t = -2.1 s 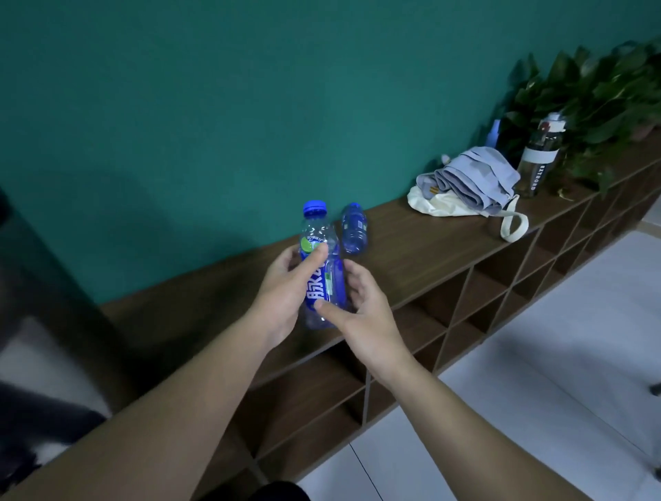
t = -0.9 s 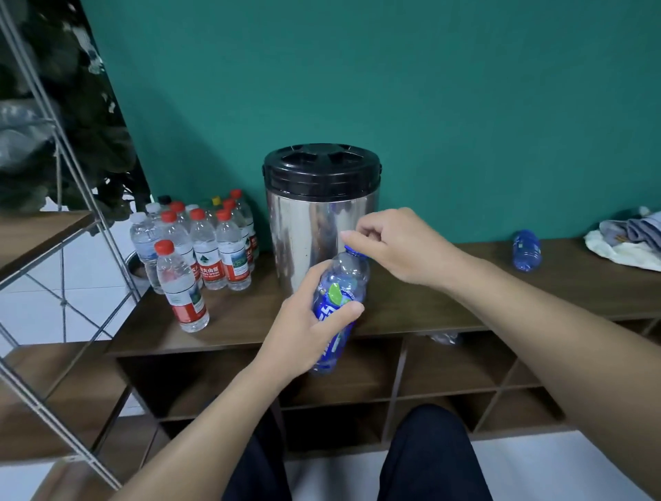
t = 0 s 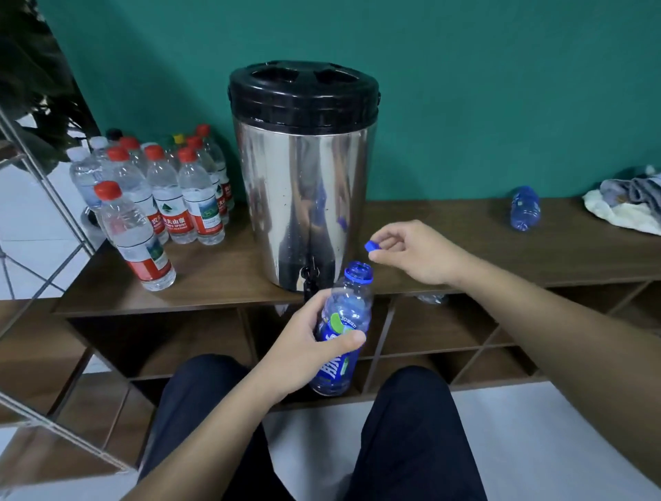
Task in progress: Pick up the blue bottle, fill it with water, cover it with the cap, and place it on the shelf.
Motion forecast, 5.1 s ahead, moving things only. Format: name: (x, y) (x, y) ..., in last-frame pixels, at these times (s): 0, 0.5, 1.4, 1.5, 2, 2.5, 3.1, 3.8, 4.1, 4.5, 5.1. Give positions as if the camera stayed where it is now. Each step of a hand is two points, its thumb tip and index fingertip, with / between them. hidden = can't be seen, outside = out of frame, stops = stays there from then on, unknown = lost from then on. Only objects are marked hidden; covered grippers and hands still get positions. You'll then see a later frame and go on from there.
clear bottle with blue label: (342, 329) (336, 351) (303, 339) stops
blue bottle cap: (373, 247) (371, 275) hidden hidden hidden (365, 279) stops
black dispenser tap lever: (309, 273) (309, 273) (315, 274) (316, 274) (320, 280) stops
left hand: (362, 334)/(353, 298) (349, 362)/(342, 329) (321, 349)/(305, 317) stops
right hand: (368, 258)/(370, 252) (369, 283)/(371, 266) (318, 254)/(307, 263) (331, 256)/(314, 265) (323, 270)/(319, 287) stops

